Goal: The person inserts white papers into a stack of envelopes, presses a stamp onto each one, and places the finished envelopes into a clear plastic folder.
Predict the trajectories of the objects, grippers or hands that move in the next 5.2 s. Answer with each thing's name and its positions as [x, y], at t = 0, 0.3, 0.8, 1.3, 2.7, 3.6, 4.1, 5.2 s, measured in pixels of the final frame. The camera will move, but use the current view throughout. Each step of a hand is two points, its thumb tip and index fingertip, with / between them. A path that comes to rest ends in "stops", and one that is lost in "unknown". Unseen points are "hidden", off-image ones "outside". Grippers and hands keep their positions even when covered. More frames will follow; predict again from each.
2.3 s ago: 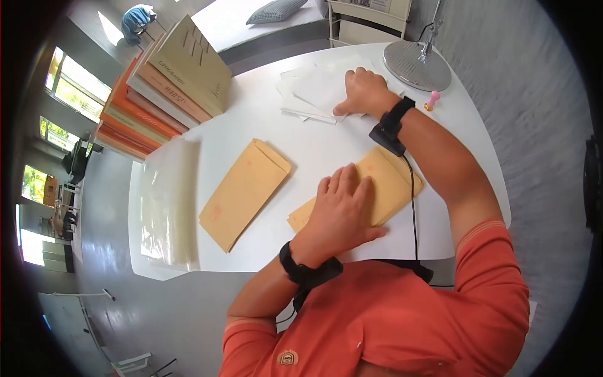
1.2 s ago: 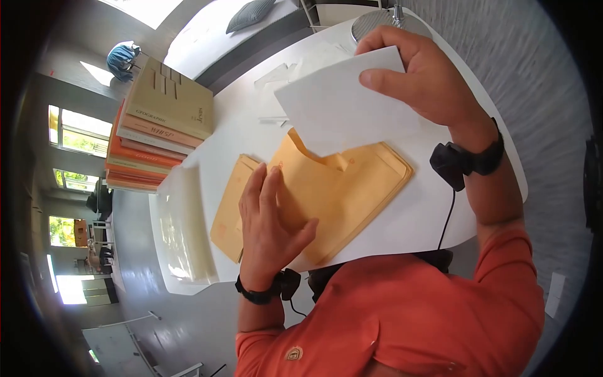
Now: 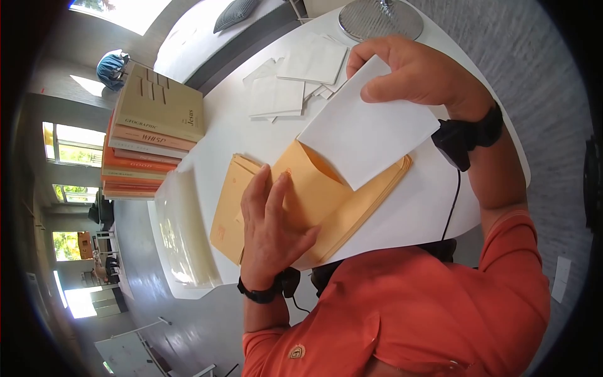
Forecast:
manila envelope: [301, 191] [308, 193] [296, 190] [294, 189] [223, 218] stops
manila envelope: [358, 207] [358, 207] [358, 207] [358, 207] [358, 207] [313, 192] [282, 197] [283, 192]
folded white paper: [367, 124] [364, 138] [320, 140] [312, 149] hidden hidden hidden hidden
folded white paper: [313, 60] [313, 60] [313, 60] [313, 60] [313, 60] [324, 48] [311, 83] [313, 141]
left hand: [311, 227]/[284, 173] [318, 229]/[291, 173] [309, 221]/[272, 169] [305, 218]/[270, 168] [320, 228]/[282, 178] [329, 233]/[288, 175] [301, 227]/[251, 179] [308, 225]/[258, 174]
right hand: [367, 95]/[353, 80] [351, 118]/[339, 101] [328, 131]/[316, 117] [326, 130]/[312, 121] [324, 58]/[330, 41] [339, 37]/[335, 28] [337, 47]/[329, 26] [313, 116]/[306, 101]

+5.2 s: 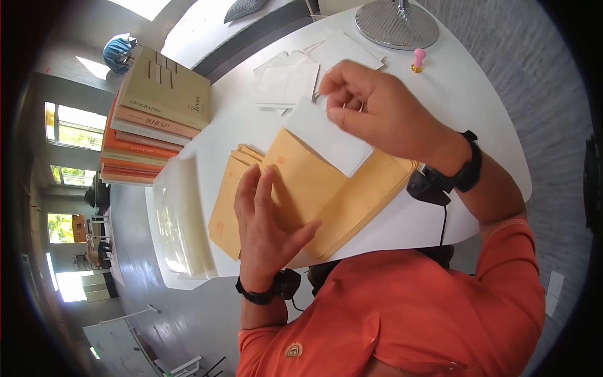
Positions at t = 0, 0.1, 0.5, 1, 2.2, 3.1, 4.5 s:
manila envelope: [297, 187] [302, 184] [305, 183] [228, 193] [231, 215] stops
manila envelope: [356, 200] [356, 200] [356, 200] [356, 200] [323, 185] [294, 193] [309, 202]
folded white paper: [328, 137] [326, 149] hidden hidden hidden hidden hidden
folded white paper: [347, 52] [347, 52] [347, 52] [347, 52] [365, 22] [353, 122] [364, 142]
left hand: [314, 222]/[269, 166] [316, 222]/[273, 167] [319, 220]/[277, 166] [253, 223]/[205, 186] [334, 225]/[295, 164] [310, 223]/[267, 170] [320, 232]/[276, 178]
right hand: [333, 111]/[326, 95] [326, 127]/[325, 115] [325, 140]/[330, 134] [362, 58]/[368, 49] [394, 17]/outside [364, 80]/[353, 73] [357, 105]/[346, 94]

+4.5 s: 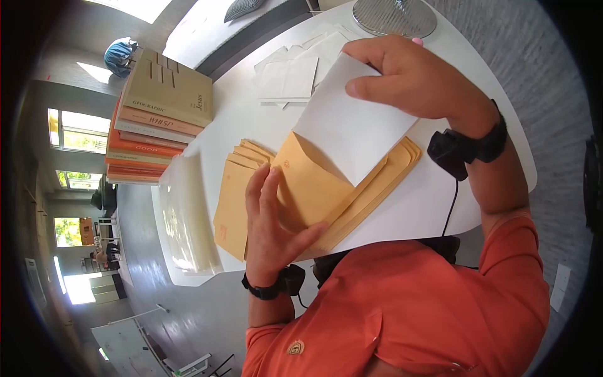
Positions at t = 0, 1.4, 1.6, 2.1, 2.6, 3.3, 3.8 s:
manila envelope: [305, 188] [222, 210] stops
manila envelope: [351, 203] [351, 203] [321, 184] [323, 181] [326, 174] [280, 178] [285, 183]
folded white paper: [286, 79] [286, 79] [283, 80] [287, 73] [301, 55] [311, 56] [326, 102]
left hand: [322, 223]/[275, 168] [283, 221]/[239, 178] [349, 211]/[313, 159] [352, 211]/[320, 154] [342, 214]/[309, 148] [312, 216]/[261, 156] [314, 213]/[256, 157]
right hand: [350, 91]/[340, 82] [309, 71]/[314, 50] [303, 89]/[311, 55] [306, 65]/[310, 58] [346, 41]/[339, 22] [354, 24]/outside [350, 67]/[319, 28]

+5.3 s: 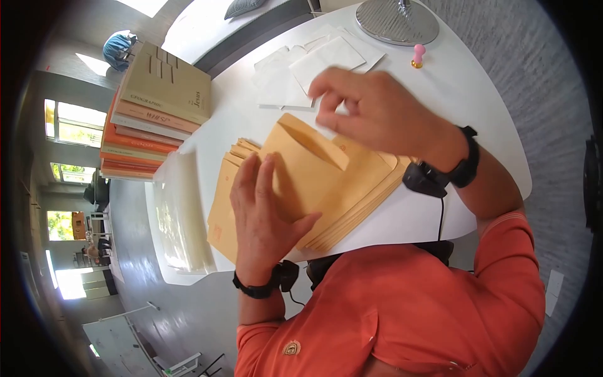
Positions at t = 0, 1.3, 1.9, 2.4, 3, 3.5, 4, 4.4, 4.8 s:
manila envelope: [292, 179] [215, 218] [215, 218] [215, 218] [215, 218] [215, 218] hidden hidden hidden
manila envelope: [349, 188] [326, 176] [269, 187] [282, 193] [288, 186] [293, 182] [225, 206] stops
manila envelope: hidden hidden [346, 207] [346, 207] [346, 207] [346, 207] [346, 207] [346, 207] [336, 185]
folded white paper: [323, 62] [340, 37] [313, 89] [318, 118] [311, 144] hidden hidden hidden hidden
left hand: [309, 213]/[268, 156] [339, 215]/[302, 149] [302, 214]/[234, 164] [308, 219]/[245, 167] [314, 213]/[253, 160] [316, 212]/[259, 158] [263, 217]/[216, 178] [361, 211]/[331, 157] [360, 213]/[334, 155]
right hand: [329, 111]/[323, 92] [354, 41]/[358, 41] [348, 84]/[339, 67] [335, 119]/[325, 98] [321, 136]/[313, 130] [321, 145]/[316, 139] [372, 54]/[374, 45] [349, 66]/[370, 39] [366, 56]/[373, 38]

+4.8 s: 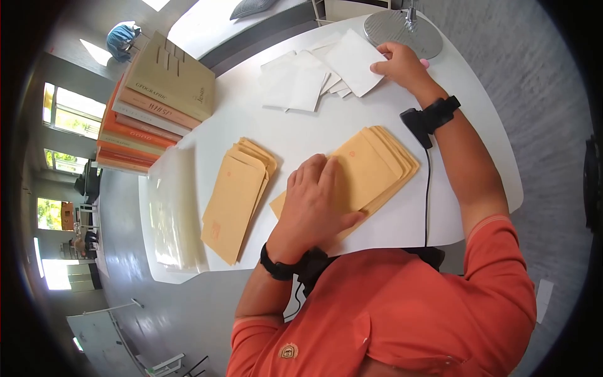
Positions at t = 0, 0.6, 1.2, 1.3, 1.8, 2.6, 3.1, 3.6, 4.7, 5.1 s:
manila envelope: [344, 183] [324, 162] [312, 169] [317, 172] [311, 172] [307, 173] [228, 203] stops
manila envelope: hidden [367, 183] [367, 183] [367, 183] [367, 183] [367, 183] [367, 183] [367, 183] [337, 189] [327, 179]
folded white paper: [356, 62] [382, 58] [374, 102] [379, 106] [355, 114] hidden hidden hidden hidden hidden
folded white paper: [292, 88] [292, 88] [292, 88] [292, 88] [292, 88] [292, 88] [292, 88] [288, 87] [329, 82] [353, 71]
left hand: [357, 215]/[335, 159] [323, 207]/[285, 141] [317, 211]/[280, 149] [319, 213]/[284, 151] [321, 211]/[282, 149] [312, 213]/[275, 156] [257, 214]/[227, 177] [361, 220]/[344, 166] [351, 224]/[332, 169] [331, 223]/[306, 169]
right hand: [370, 67]/[377, 51] [398, 30]/[396, 19] [381, 72]/[376, 58] [382, 79]/[374, 66] [351, 91]/[343, 71] [337, 116]/[342, 112] [353, 78]/[358, 74] [307, 104]/[320, 66] [360, 77]/[355, 67] [380, 64]/[375, 43]

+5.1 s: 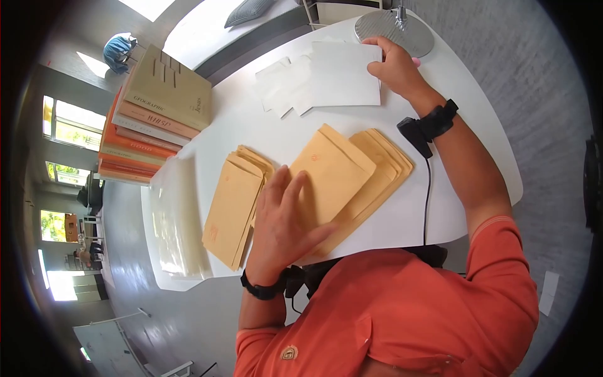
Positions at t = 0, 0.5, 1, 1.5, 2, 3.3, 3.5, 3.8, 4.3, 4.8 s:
manila envelope: [318, 184] [312, 186] [306, 189] [287, 192] [272, 200] [303, 191] [296, 187] [298, 185] [282, 180] [239, 208]
folded white paper: [345, 74] [335, 85] [336, 96] [328, 109] [319, 96] [338, 138] [325, 132] [319, 146] hidden hidden
right hand: [371, 66]/[365, 45] [376, 64]/[360, 44] [362, 77]/[351, 54] [356, 98]/[335, 74] [348, 85]/[341, 74] [339, 121]/[324, 97] [330, 116]/[324, 94] [321, 139]/[320, 133] [332, 102]/[331, 94] [305, 92]/[327, 69]

